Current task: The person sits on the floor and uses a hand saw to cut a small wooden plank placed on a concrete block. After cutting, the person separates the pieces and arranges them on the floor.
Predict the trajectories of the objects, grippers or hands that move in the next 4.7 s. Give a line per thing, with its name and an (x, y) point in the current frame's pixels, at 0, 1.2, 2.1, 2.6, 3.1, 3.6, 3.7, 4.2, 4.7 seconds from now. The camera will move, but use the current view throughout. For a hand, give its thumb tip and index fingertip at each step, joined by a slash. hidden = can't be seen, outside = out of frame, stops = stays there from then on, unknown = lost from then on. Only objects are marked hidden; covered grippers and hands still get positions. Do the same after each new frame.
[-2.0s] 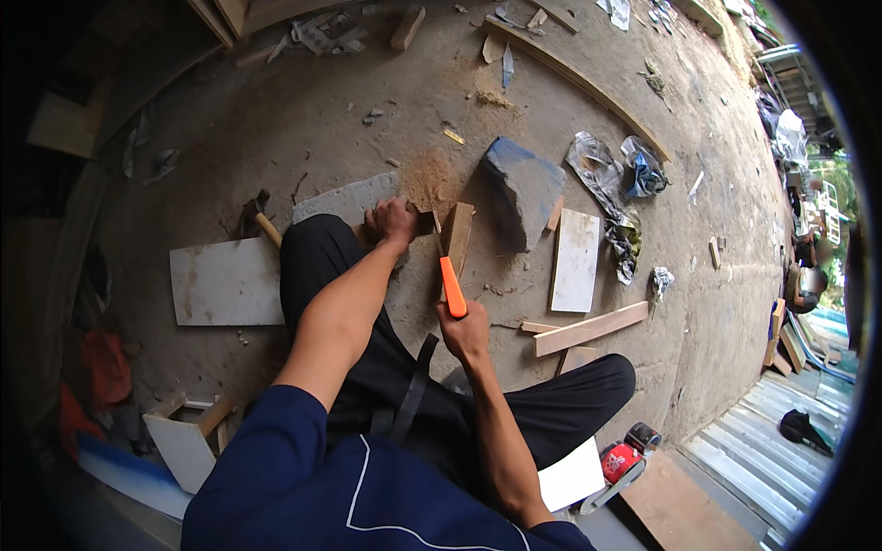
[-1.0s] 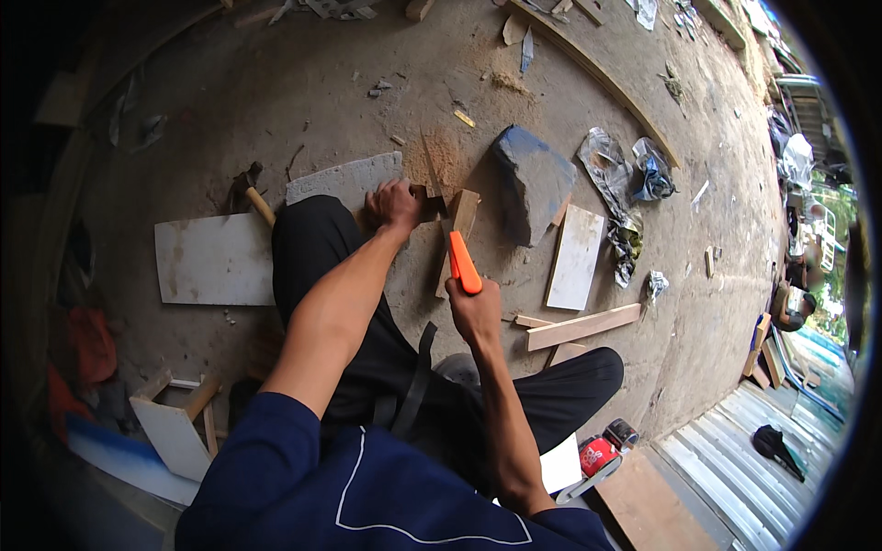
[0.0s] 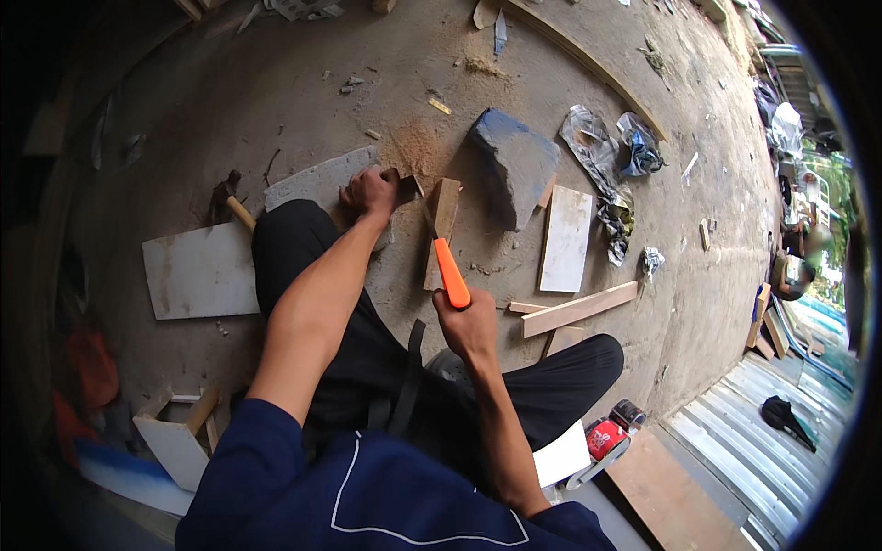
hand saw with orange handle: (438, 240) (439, 231) (438, 241) (429, 244) (454, 264) (455, 281) (441, 249) (457, 247) (452, 281)
small dark wooden plank: (386, 196) (381, 196) (371, 184) (376, 192) (384, 199) (387, 213) (391, 211) (404, 205) (402, 209)
left hand: (387, 169)/(380, 174) (381, 174)/(379, 180) (370, 169)/(363, 173) (381, 172)/(370, 180) (390, 178)/(380, 185) (393, 187)/(387, 194) (395, 189)/(389, 197) (403, 181)/(399, 185) (406, 190)/(402, 194)
right hand: (440, 290)/(450, 296) (445, 287)/(453, 293) (436, 302)/(438, 296) (425, 307)/(430, 304) (456, 327)/(461, 325) (453, 331)/(459, 334) (441, 307)/(448, 311) (463, 295)/(470, 311) (453, 329)/(462, 341)

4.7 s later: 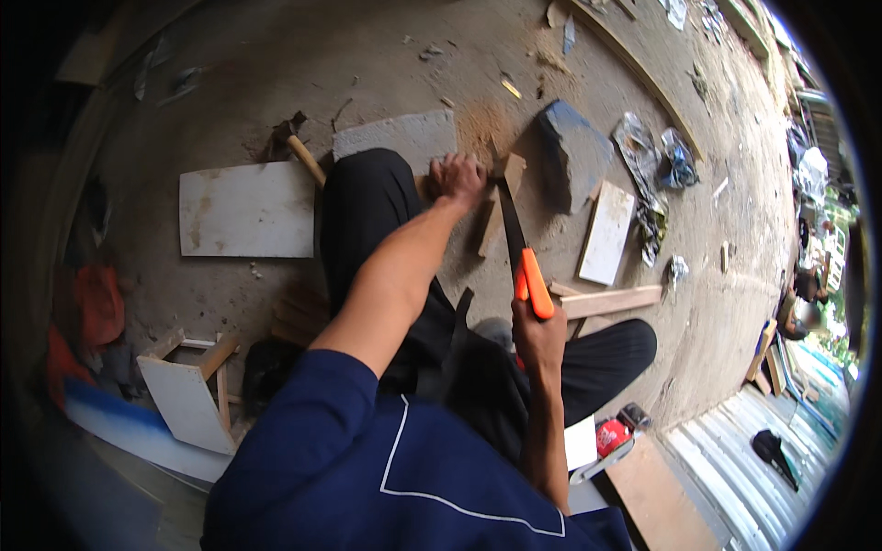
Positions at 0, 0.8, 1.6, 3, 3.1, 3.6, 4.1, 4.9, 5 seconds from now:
hand saw with orange handle: (524, 249) (525, 231) (519, 209) (513, 199) (510, 200) (515, 190) (506, 181) (509, 212) (513, 246)
small dark wooden plank: (470, 182) (468, 180) (474, 183) (464, 182) (462, 181) (450, 173) (444, 161) stops
left hand: (478, 164)/(471, 168) (470, 159)/(464, 163) (478, 162)/(473, 165) (473, 162)/(467, 166) (473, 160)/(464, 162) (452, 189)/(453, 154) (459, 149)/(446, 144) (459, 141)/(446, 150) (454, 141)/(444, 149)
right hand: (519, 294)/(523, 309) (514, 284)/(519, 296) (516, 261)/(521, 275) (508, 253)/(514, 262) (502, 245)/(506, 253) (506, 230)/(507, 235) (496, 224)/(498, 230) (500, 268)/(501, 267) (506, 294)/(507, 292)

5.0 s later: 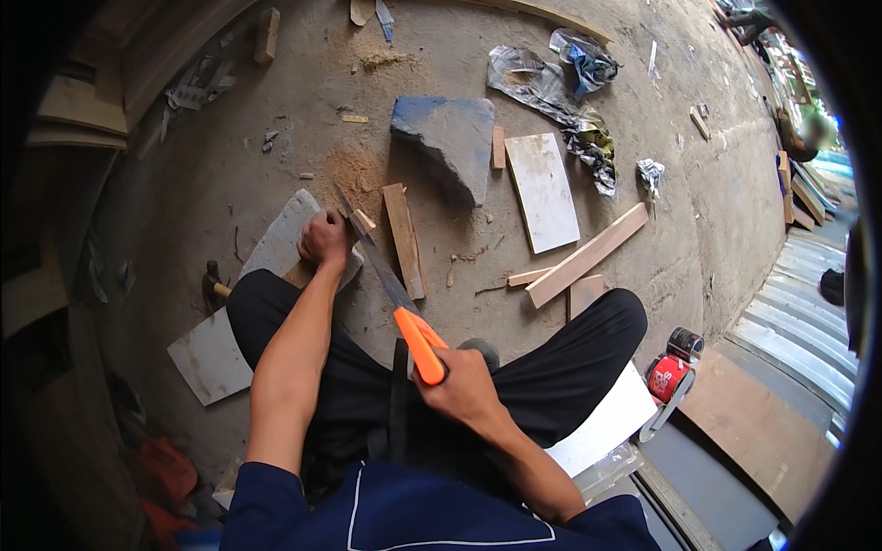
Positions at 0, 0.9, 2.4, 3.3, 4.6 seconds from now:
hand saw with orange handle: (401, 307) (395, 285) (405, 263) (383, 234) (410, 278)
small dark wooden plank: (339, 238) (341, 238) (354, 228) (361, 223) (358, 235)
left hand: (331, 212)/(331, 221) (333, 209)/(334, 218) (346, 207)/(347, 213) (348, 204)/(350, 211) (355, 214)/(352, 219)
right hand: (412, 361)/(418, 354) (413, 333)/(420, 329) (424, 307)/(443, 310) (408, 286)/(424, 288) (426, 332)/(437, 329)

